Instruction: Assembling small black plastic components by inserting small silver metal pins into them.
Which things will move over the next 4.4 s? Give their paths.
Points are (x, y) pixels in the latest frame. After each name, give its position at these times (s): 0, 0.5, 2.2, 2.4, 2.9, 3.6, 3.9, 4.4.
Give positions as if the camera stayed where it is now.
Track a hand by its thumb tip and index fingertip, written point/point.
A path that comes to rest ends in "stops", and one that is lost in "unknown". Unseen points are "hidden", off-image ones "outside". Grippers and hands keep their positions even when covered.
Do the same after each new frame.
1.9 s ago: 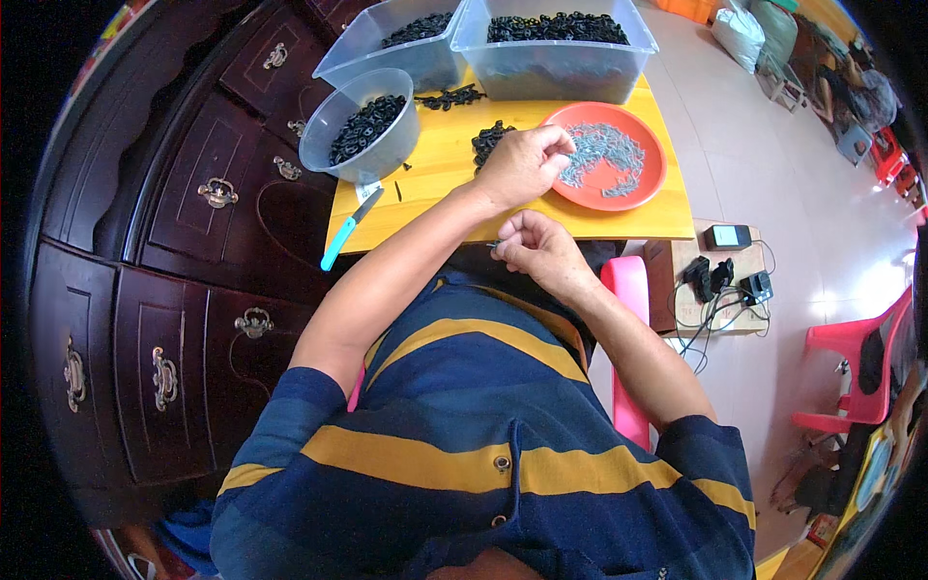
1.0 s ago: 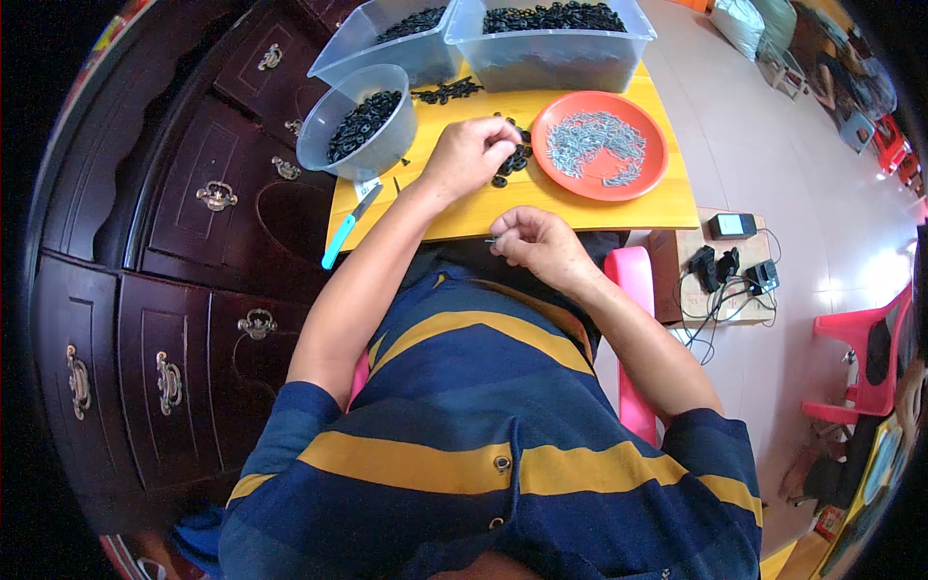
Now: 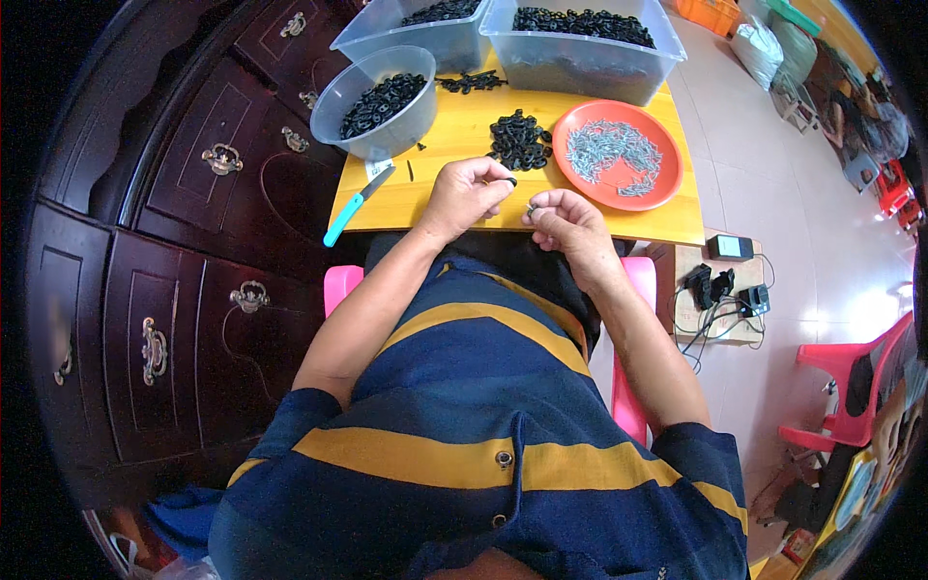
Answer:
black plastic ring piece: (510, 181) (509, 189) (517, 214) (516, 215) (521, 210) stops
left hand: (509, 189)/(511, 188) (508, 201)/(518, 183) (518, 224)/(526, 207) (517, 225)/(525, 210) (526, 230)/(529, 194) (525, 217)/(526, 197) stops

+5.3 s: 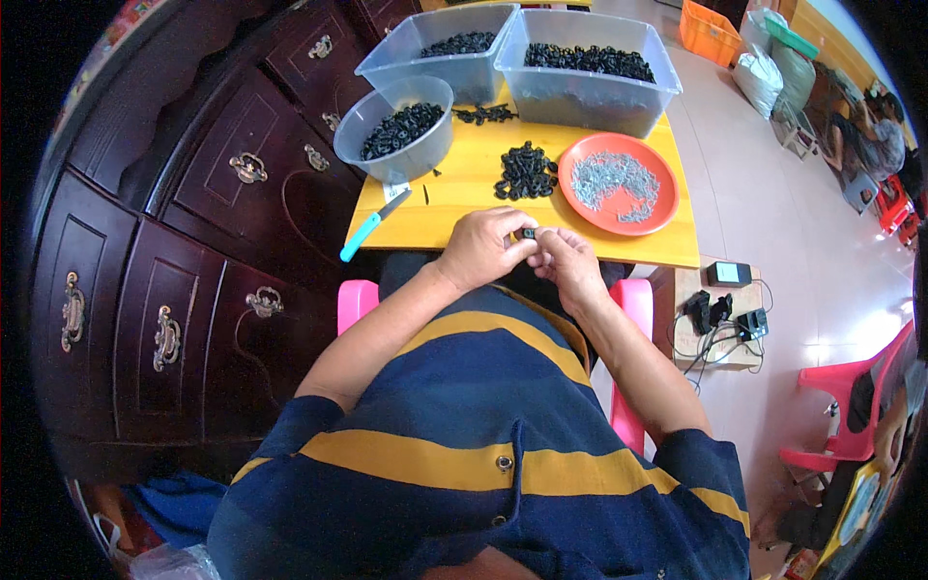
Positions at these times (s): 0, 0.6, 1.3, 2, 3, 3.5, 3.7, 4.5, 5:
left hand: (533, 243)/(532, 230) (478, 190)/(483, 185) (512, 205)/(516, 189) (524, 226)/(524, 217) (518, 256)/(517, 248) (515, 254)/(514, 247) (517, 245)/(518, 234) (530, 235)/(529, 231) (612, 202)/(617, 196)
right hand: (541, 230)/(534, 241) (510, 261)/(508, 266) (518, 253)/(514, 258) (522, 251)/(518, 253) (547, 230)/(541, 230) (547, 230)/(543, 232) (547, 229)/(542, 231) (542, 230)/(535, 235) (505, 272)/(496, 267)

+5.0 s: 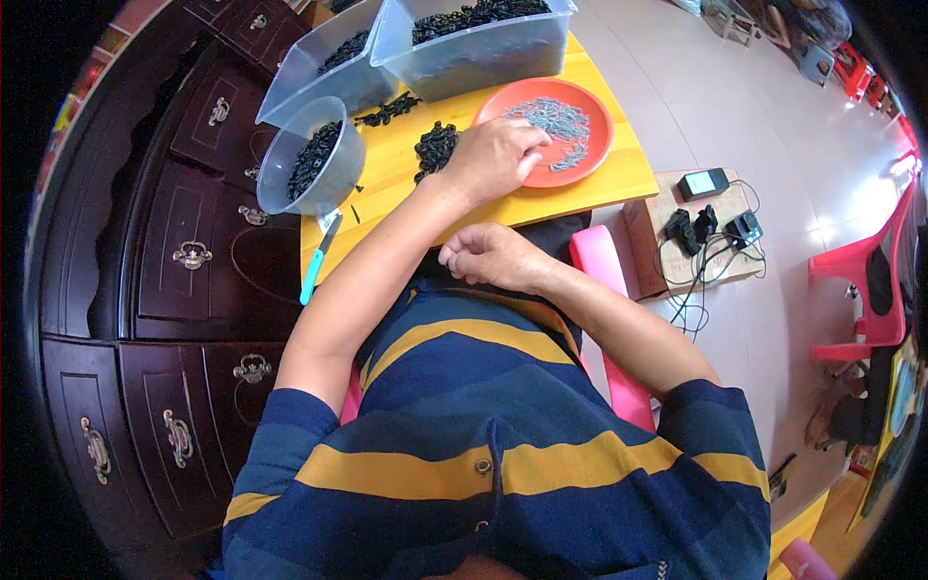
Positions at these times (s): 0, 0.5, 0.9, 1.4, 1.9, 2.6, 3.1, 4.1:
left hand: (538, 154)/(542, 146) (553, 158)/(553, 158) (550, 157)/(548, 155) (547, 156)/(556, 149) (457, 186)/(457, 169) (450, 218)/(452, 192) (454, 225)/(452, 220) (446, 222)/(446, 223)
right hand: (450, 265)/(442, 261) (446, 259)/(449, 260) (447, 259)/(449, 259) (449, 260)/(448, 261) (458, 234)/(454, 233) (466, 217)/(464, 226) (467, 220)/(467, 228) (465, 223)/(463, 214)

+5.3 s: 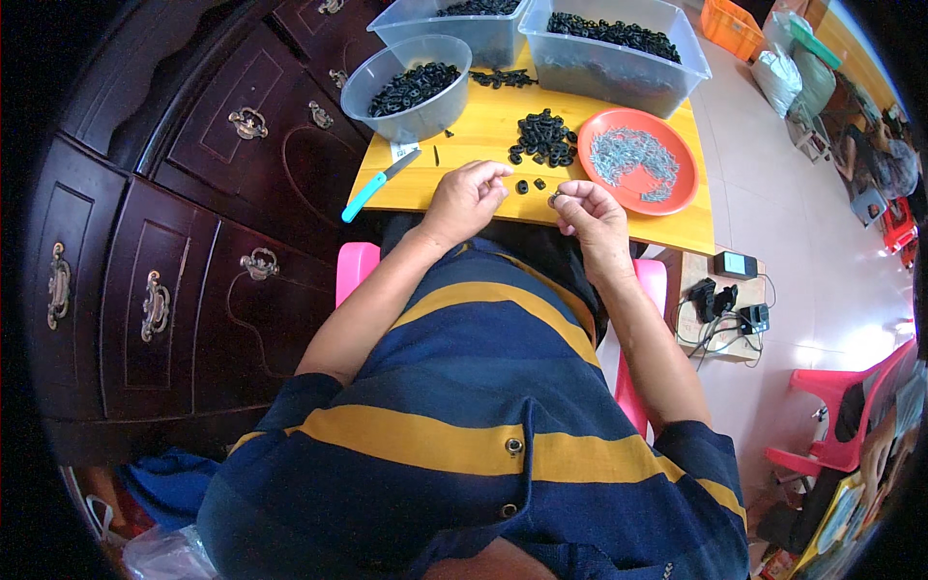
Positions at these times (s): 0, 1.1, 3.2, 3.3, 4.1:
left hand: (503, 190)/(509, 175) (520, 192)/(521, 190) (526, 213)/(543, 202) (523, 211)/(538, 200) (527, 205)/(534, 192)
right hand: (559, 200)/(561, 190) (557, 199)/(559, 191) (548, 206)/(548, 199) stops

